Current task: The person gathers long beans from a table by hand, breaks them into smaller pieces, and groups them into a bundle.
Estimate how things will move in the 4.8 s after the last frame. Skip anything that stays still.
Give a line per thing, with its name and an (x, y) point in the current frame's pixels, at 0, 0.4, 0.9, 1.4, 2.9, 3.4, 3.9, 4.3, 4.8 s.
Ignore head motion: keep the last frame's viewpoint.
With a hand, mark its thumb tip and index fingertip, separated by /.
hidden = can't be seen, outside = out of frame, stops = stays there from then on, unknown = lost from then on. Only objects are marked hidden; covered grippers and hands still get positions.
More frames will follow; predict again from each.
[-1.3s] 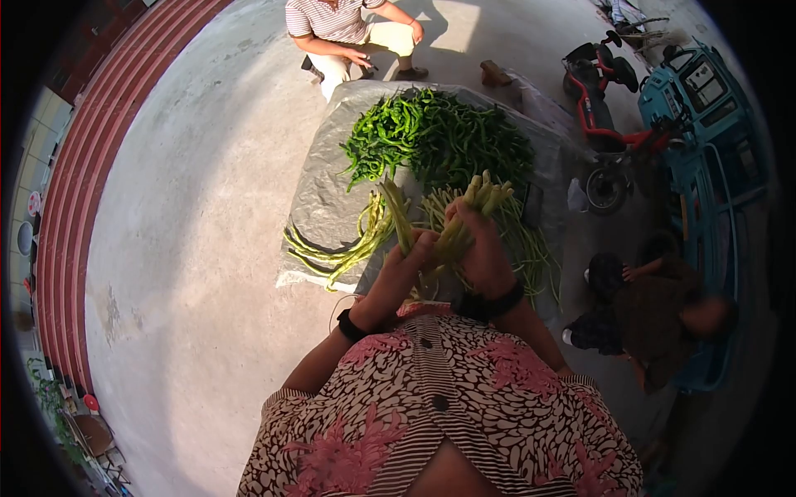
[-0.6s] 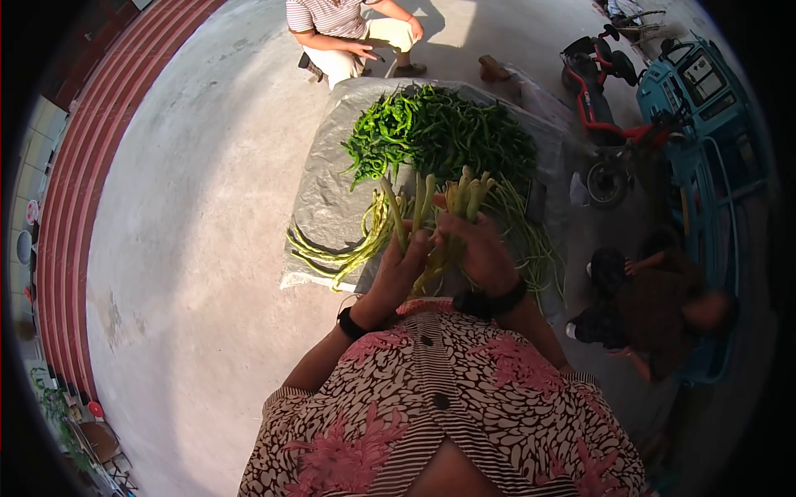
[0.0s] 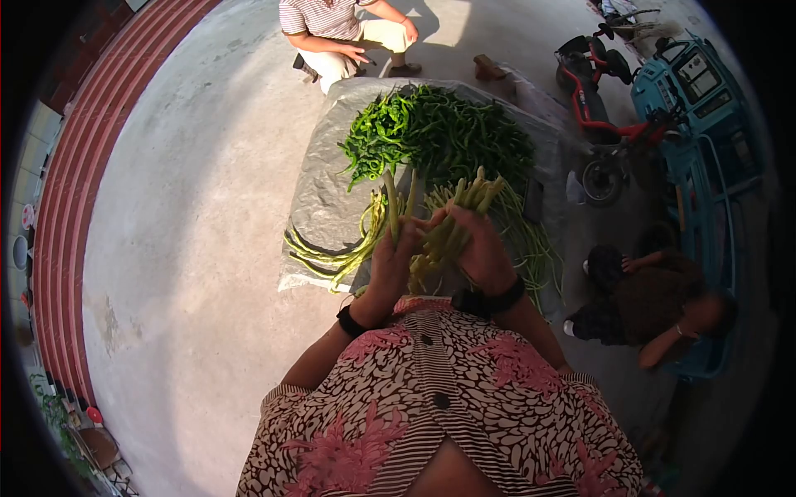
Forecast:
bundle of long beans: (455, 224) (449, 222) (447, 227) (449, 240) (614, 306) (592, 238) (471, 223) (453, 233) (453, 233)
left hand: (411, 224)/(422, 227) (425, 235)/(425, 230) (428, 245)/(425, 224) (449, 279)/(436, 225) (387, 316)/(383, 307) (352, 336)/(347, 336) (340, 360)/(338, 357) (335, 320)/(332, 315) (360, 251)/(346, 224)
right hand: (456, 207)/(444, 210) (442, 218)/(432, 210) (442, 223)/(433, 212) (432, 249)/(426, 237) (693, 293)/(698, 275) (591, 214)/(593, 200) (458, 207)/(467, 193) (451, 244)/(456, 230) (488, 399)/(493, 397)

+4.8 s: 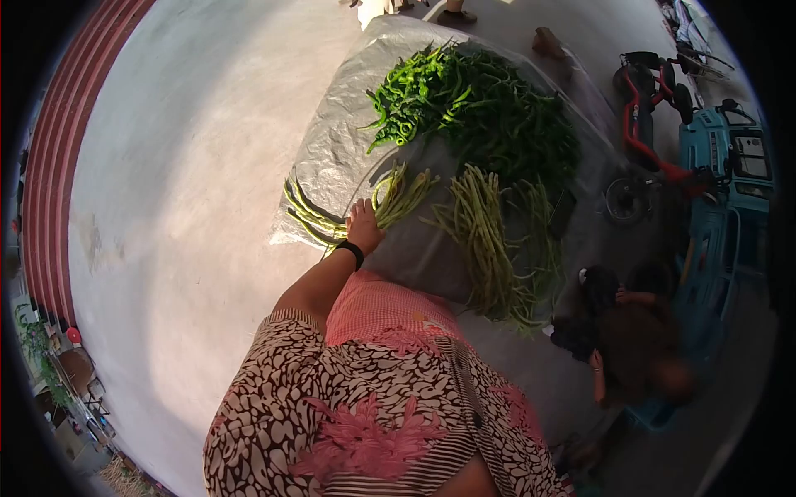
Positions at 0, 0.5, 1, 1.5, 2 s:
single long bean: (366, 178) (366, 178) (365, 172) (348, 152) (492, 305)
left hand: (381, 230)/(368, 198) (401, 208)/(374, 182) (372, 171)/(371, 176) (335, 150)/(347, 148) (469, 354)/(486, 357)
right hand: (479, 381)/(481, 377) (455, 392)/(457, 390) (453, 389)/(453, 388) (488, 354)/(485, 352) (508, 277)/(487, 276)

